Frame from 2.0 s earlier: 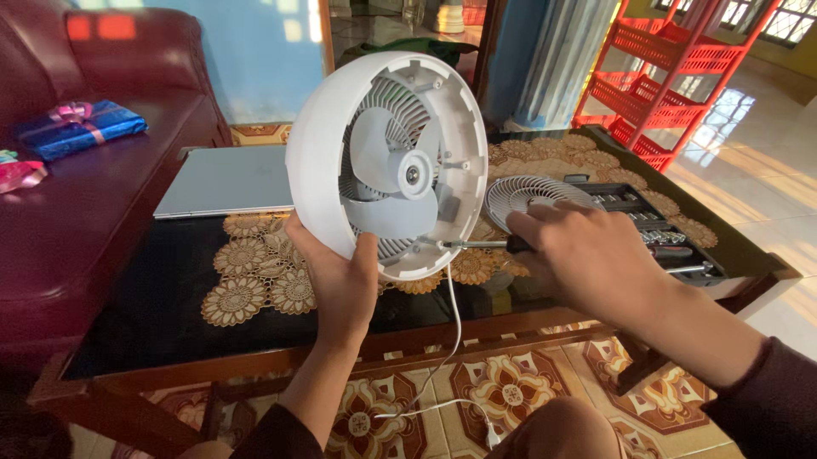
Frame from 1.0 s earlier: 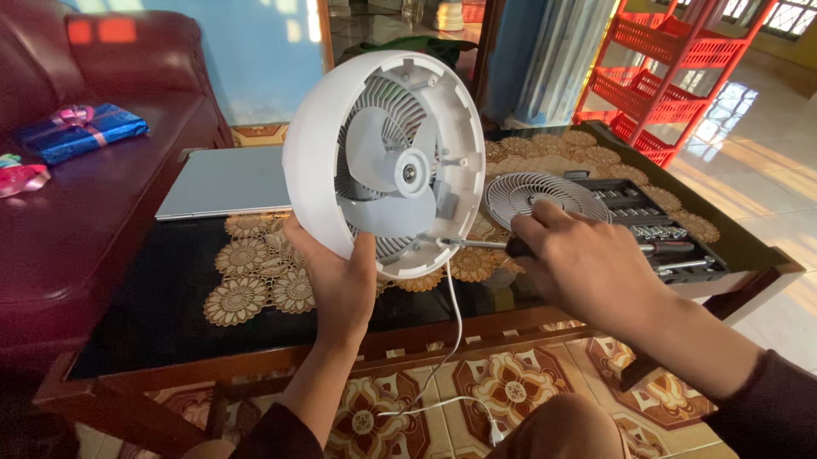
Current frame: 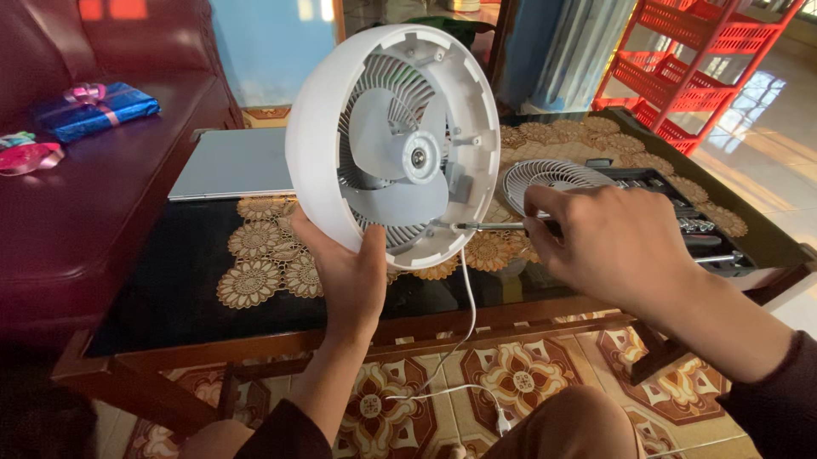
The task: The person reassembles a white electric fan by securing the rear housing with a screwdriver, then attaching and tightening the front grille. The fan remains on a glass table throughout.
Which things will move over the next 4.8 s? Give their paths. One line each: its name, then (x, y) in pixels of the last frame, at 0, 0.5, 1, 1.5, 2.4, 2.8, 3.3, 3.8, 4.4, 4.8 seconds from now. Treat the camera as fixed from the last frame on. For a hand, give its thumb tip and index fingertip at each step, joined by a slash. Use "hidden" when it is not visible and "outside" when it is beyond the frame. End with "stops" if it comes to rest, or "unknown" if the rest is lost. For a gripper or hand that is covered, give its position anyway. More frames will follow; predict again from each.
white electric fan: (392, 148) (398, 148) (404, 152) (404, 153) (406, 151) (404, 149) (405, 150) (410, 155) stops
black-handled screwdriver: (527, 227) (531, 226) (534, 239) (534, 241) (536, 237) (529, 239) (530, 238) (529, 251) (532, 243) (530, 250)
left hand: (375, 222)/(323, 188) (382, 226)/(330, 192) (390, 235)/(336, 197) (394, 235)/(337, 197) (399, 234)/(344, 197) (400, 231)/(346, 198) (399, 230)/(346, 197) (407, 233)/(350, 198) (400, 242)/(346, 204) (405, 244)/(352, 205)
right hand: (534, 224)/(533, 205) (544, 241)/(548, 214) (548, 261)/(548, 222) (535, 260)/(558, 222) (557, 263)/(547, 220) (545, 241)/(563, 264) (533, 258)/(541, 233) (521, 265)/(557, 236) (529, 261)/(547, 251) (527, 243)/(543, 274)

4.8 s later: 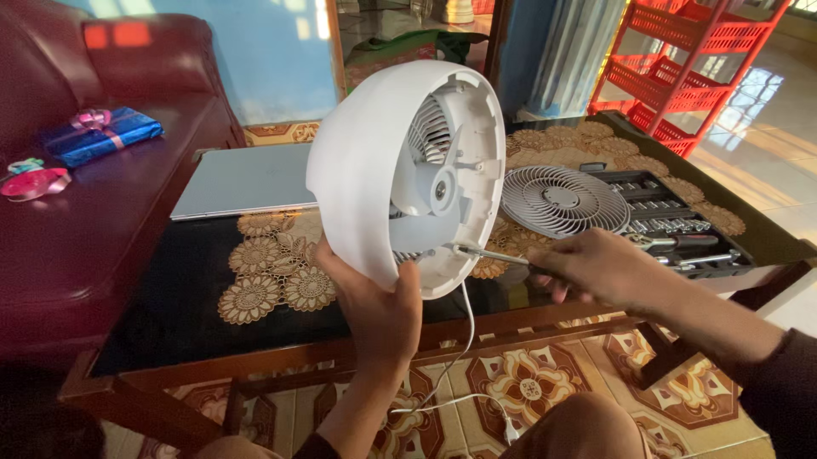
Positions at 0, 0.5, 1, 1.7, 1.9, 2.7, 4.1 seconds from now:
white electric fan: (405, 179) (401, 171) (410, 175) (401, 171) (398, 170) (406, 174) (378, 172)
black-handled screwdriver: (530, 263) (530, 251) (534, 258) (528, 250) (528, 246) (531, 257) (533, 216)
left hand: (404, 264)/(350, 227) (404, 251)/(350, 223) (407, 258)/(350, 220) (397, 245)/(345, 216) (397, 247)/(348, 220) (406, 256)/(348, 215) (363, 248)/(320, 228)
right hand: (526, 256)/(544, 286) (549, 275)/(540, 245) (532, 244)/(549, 270) (539, 278)/(535, 238) (533, 263)/(536, 234) (534, 250)/(547, 271) (503, 212)/(500, 223)

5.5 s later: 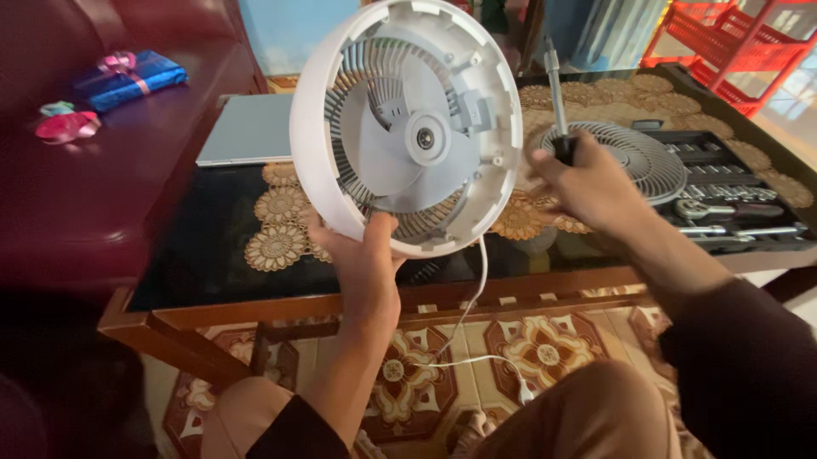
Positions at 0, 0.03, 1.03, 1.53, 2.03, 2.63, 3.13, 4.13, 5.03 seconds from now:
white electric fan: (406, 130) (405, 129) (411, 147) stops
black-handled screwdriver: (563, 134) (568, 138) (556, 248) (554, 241) (556, 255) (563, 239) stops
left hand: (387, 218)/(326, 197) (388, 219)/(326, 198) (429, 253)/(335, 224) (437, 253)/(336, 223) (439, 255)/(361, 222) (446, 256)/(365, 222) (446, 254)/(368, 225) stops
right hand: (528, 155)/(540, 162) (539, 158)/(553, 167) (569, 269)/(574, 231) (559, 256)/(562, 218) (563, 280)/(582, 234) (575, 261)/(577, 220) (582, 262)/(579, 215) (586, 254)/(585, 217) (582, 260)/(578, 209)

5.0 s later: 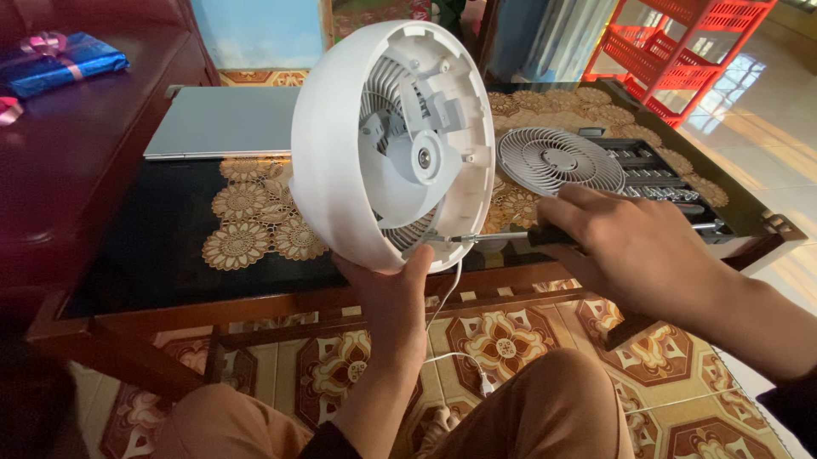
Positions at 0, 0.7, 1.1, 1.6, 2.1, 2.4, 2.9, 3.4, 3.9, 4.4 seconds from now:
black-handled screwdriver: (530, 236) (531, 235) (528, 244) (528, 242) (523, 250) (529, 252) (526, 238) (528, 253) (523, 254) (523, 248)
right hand: (548, 253)/(545, 206) (549, 258)/(548, 218) (527, 246)/(544, 248) (553, 257)/(534, 224) (524, 262)/(533, 246) (523, 248)/(547, 275) (543, 259)/(536, 225) (528, 246)/(544, 268) (531, 257)/(547, 267) (529, 265)/(532, 245)

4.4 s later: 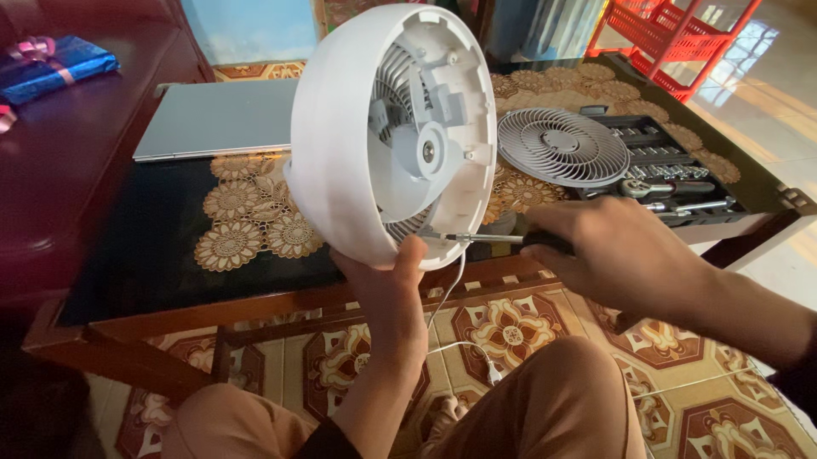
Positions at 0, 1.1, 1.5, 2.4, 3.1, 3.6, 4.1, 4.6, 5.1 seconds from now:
white electric fan: (393, 138) (401, 150) (395, 149) (364, 131) (380, 148) (411, 147) stops
black-handled screwdriver: (525, 240) (528, 256) (530, 250) (490, 179) (513, 135) (564, 122) (555, 249) (543, 242) (534, 237)
left hand: (414, 246)/(350, 222) (419, 254)/(352, 222) (417, 253)/(350, 224) (339, 188)/(279, 190) (322, 217)/(305, 188) (381, 219)/(335, 205) (405, 213)/(367, 211) (406, 223)/(374, 226) (402, 223)/(372, 224)
right hand: (531, 257)/(534, 236) (533, 243)/(544, 261) (534, 242)/(565, 273) (450, 187)/(454, 188) (475, 161)/(490, 147) (538, 130)/(571, 149) (569, 268)/(575, 243) (556, 254)/(558, 237) (548, 255)/(556, 232)

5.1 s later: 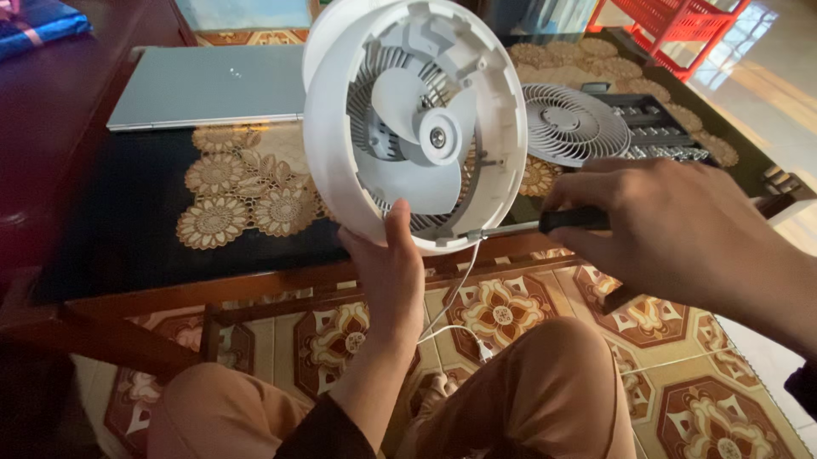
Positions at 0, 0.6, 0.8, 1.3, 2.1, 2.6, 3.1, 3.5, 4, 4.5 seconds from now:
white electric fan: (415, 126) (413, 131) (416, 128) (416, 127) (353, 69) (315, 37) (361, 86) (374, 100) (381, 112) (383, 111)
black-handled screwdriver: (541, 224) (533, 222) (539, 229) (520, 239) (569, 155) (558, 151) (547, 189) (541, 190) (524, 194) (522, 200)
left hand: (400, 207)/(367, 206) (404, 207)/(365, 207) (405, 207)/(368, 209) (399, 209)/(366, 209) (337, 156)/(347, 156) (299, 147)/(296, 147) (342, 186)/(318, 181) (359, 198)/(330, 193) (365, 199)/(331, 191) (366, 197)/(331, 194)
right hand: (556, 244)/(564, 220) (552, 240)/(553, 205) (552, 241)/(563, 226) (517, 258)/(524, 235) (577, 170)/(600, 152) (557, 164)/(577, 145) (555, 206)/(562, 178) (551, 208)/(552, 180) (553, 217)/(542, 183) (535, 211)/(539, 173)

